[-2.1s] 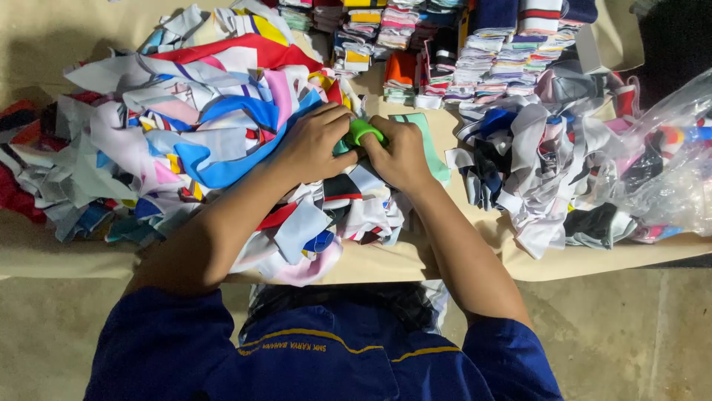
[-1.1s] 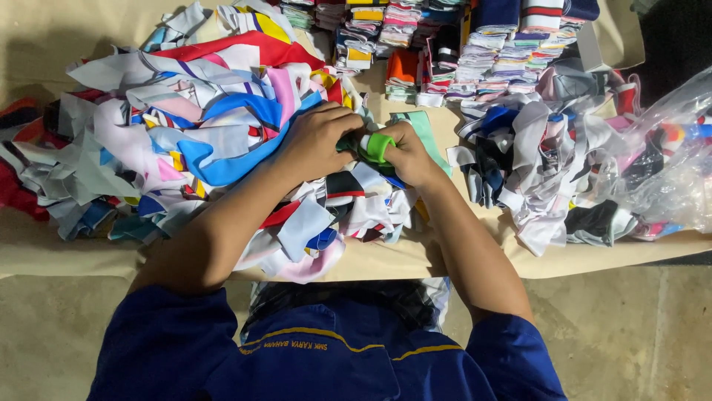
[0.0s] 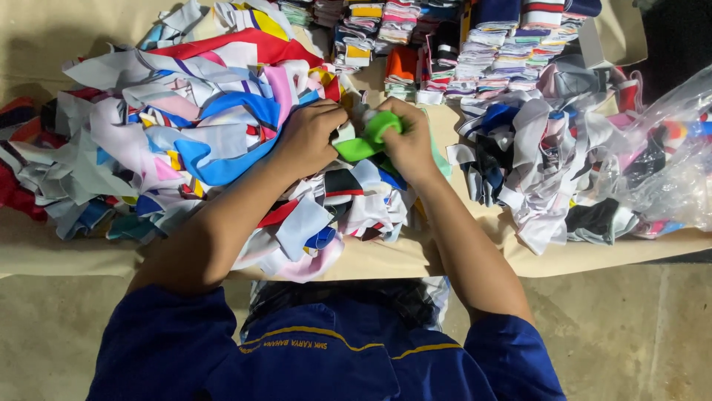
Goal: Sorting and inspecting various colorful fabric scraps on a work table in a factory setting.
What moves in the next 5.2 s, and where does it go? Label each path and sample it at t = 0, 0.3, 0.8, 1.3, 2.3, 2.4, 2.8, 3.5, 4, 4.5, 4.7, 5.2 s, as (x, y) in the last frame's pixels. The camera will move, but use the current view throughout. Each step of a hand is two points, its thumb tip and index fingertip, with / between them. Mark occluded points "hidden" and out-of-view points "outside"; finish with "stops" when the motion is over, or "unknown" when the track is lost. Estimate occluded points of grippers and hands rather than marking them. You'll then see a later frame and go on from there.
green and black fabric strip with pale reverse side: (367, 138) (355, 133) (351, 134) (351, 139) (386, 119) (378, 122) (355, 132) (353, 125) (357, 119) (384, 126) (379, 124) (420, 120)
left hand: (334, 127)/(339, 133) (343, 109)/(346, 115) (335, 97)/(332, 122) (342, 102)/(330, 129) (334, 131)/(349, 116) (336, 129)/(347, 122) (322, 126)/(348, 119) (327, 111)/(343, 114) (336, 106)/(340, 118) (368, 152)/(351, 143) (364, 139)/(358, 138) (356, 132)/(353, 124)
right hand: (369, 117)/(372, 123) (368, 134)/(359, 124) (366, 125)/(360, 128) (352, 130)/(353, 133) (409, 96)/(410, 78) (404, 114)/(405, 85) (357, 148)/(344, 112) (356, 127)/(360, 142) (374, 117)/(365, 110) (402, 106)/(393, 93) (386, 105)/(385, 97) (477, 120)/(450, 101)

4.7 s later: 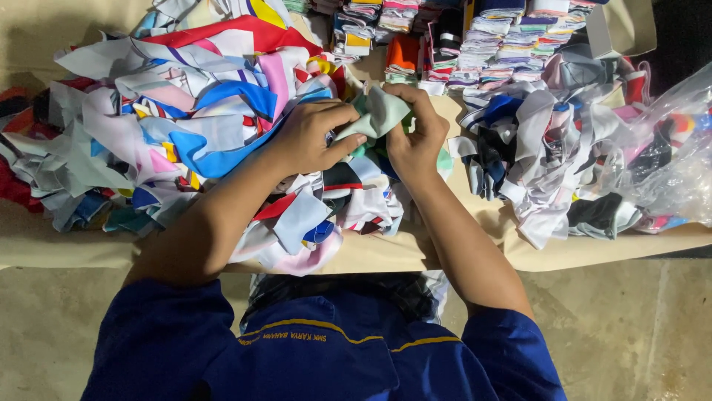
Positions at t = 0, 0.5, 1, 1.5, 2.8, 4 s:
green and black fabric strip with pale reverse side: (380, 116) (423, 111) (413, 119) (367, 132) (360, 113) (339, 81)
left hand: (365, 130)/(358, 130) (356, 123)/(353, 116) (374, 140)/(370, 131) (353, 121)/(357, 79) (330, 93)/(326, 88) (337, 95)/(314, 49)
right hand: (388, 96)/(386, 87) (481, 112)/(454, 91) (438, 115)/(404, 109) (354, 118)/(344, 98) (386, 95)/(377, 101) (358, 115)/(349, 120)

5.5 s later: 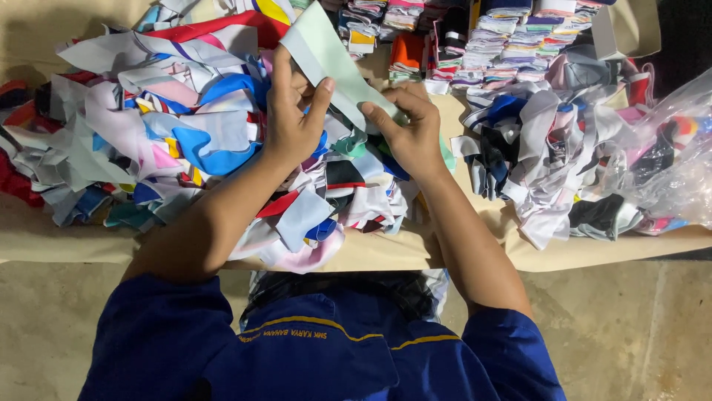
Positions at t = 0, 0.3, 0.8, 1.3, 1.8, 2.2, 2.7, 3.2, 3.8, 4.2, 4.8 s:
green and black fabric strip with pale reverse side: (334, 74) (348, 95) (355, 117) (356, 123) (356, 110) (356, 97) (367, 121) (352, 122) (342, 119) (340, 122) (345, 117)
left hand: (330, 84)/(296, 38) (326, 75)/(321, 80) (361, 112)/(359, 89) (351, 93)/(348, 110) (330, 85)/(330, 89) (313, 68)/(313, 69) (362, 116)/(356, 111) (337, 88)/(338, 96) (302, 73)/(311, 77) (296, 72)/(303, 73) (307, 73)/(312, 82)
right hand: (364, 105)/(371, 112) (364, 108)/(371, 111) (355, 118)/(355, 118) (350, 129)/(354, 130) (355, 123)/(359, 116) (396, 86)/(403, 96) (371, 105)/(377, 111) (354, 126)/(360, 118) (353, 124)/(359, 125) (362, 132)/(366, 123) (360, 120)/(369, 118)

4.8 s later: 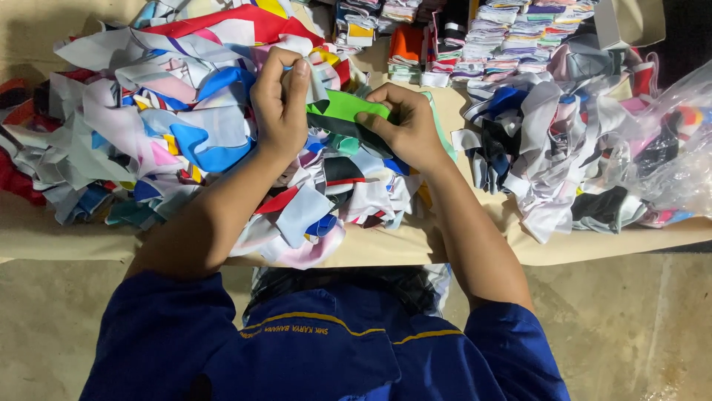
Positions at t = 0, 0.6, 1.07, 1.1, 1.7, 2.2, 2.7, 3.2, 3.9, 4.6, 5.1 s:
green and black fabric strip with pale reverse side: (343, 111) (360, 114) (351, 118) (351, 118) (347, 126) (370, 107) (362, 112) stops
left hand: (304, 67)/(309, 76) (355, 99)/(351, 103) (344, 92)/(337, 104) (343, 90)/(337, 103) (340, 89)/(333, 104) (354, 102)/(355, 102) (357, 101)/(351, 112) (353, 98)/(343, 106) (354, 101)/(364, 91) (356, 100)/(354, 100) (354, 93)/(350, 95)
right hand: (358, 114)/(368, 112) (355, 116)/(355, 114) (356, 122)/(357, 115) (358, 122)/(356, 115) (348, 138)/(356, 147) (368, 99)/(370, 102) (354, 117)/(354, 112) (358, 110)/(356, 110) (361, 108)/(361, 112) (356, 115)/(359, 119) (362, 115)/(363, 120)

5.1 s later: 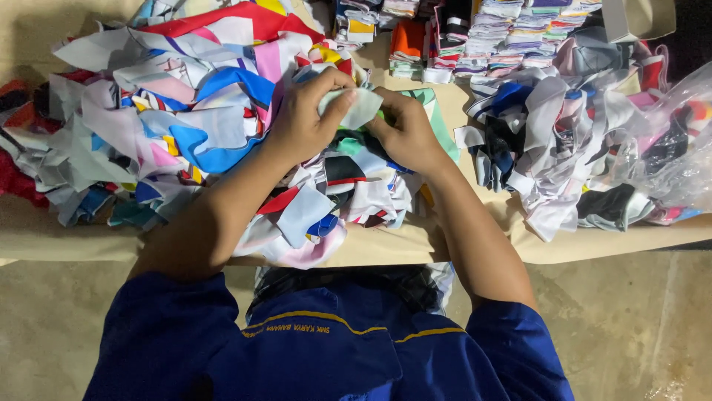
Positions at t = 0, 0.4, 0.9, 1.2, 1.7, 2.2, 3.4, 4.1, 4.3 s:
green and black fabric strip with pale reverse side: (358, 110) (356, 116) (359, 94) (363, 92) (369, 81) (364, 99) (352, 102) (333, 91) (325, 80)
left hand: (353, 92)/(349, 93) (351, 94)/(350, 101) (323, 67)/(322, 74) (323, 69)/(324, 75) (338, 79)/(330, 78) (361, 111)/(343, 110) (345, 110)/(352, 90) (327, 78)/(336, 55) (308, 63)/(306, 20)
right hand: (362, 113)/(363, 118) (364, 108)/(370, 118) (391, 80)/(397, 85) (407, 73)/(407, 73) (416, 66)/(420, 70) (379, 85)/(378, 82) (389, 104)/(384, 117) (380, 128)/(369, 145) (388, 126)/(383, 143)

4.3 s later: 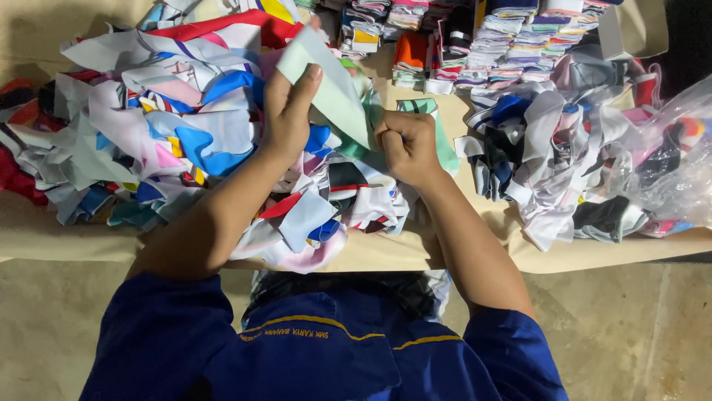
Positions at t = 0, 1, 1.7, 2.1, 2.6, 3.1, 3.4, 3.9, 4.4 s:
green and black fabric strip with pale reverse side: (332, 87) (341, 92) (320, 75) (329, 73) (332, 82) (338, 89) (341, 92) (342, 92) (359, 93)
left hand: (315, 70)/(315, 28) (361, 119)/(382, 83) (310, 70)/(272, 26) (333, 89)/(308, 51) (336, 89)/(322, 52) (348, 99)/(336, 82) (351, 98)/(334, 102) (351, 99)/(344, 96) (360, 112)/(354, 95)
right hand: (391, 133)/(386, 150) (354, 123)/(366, 88) (365, 121)/(390, 141) (361, 122)/(382, 136) (357, 125)/(374, 138) (360, 123)/(378, 136) (358, 125)/(376, 137) (363, 120)/(375, 129) (352, 124)/(359, 116)

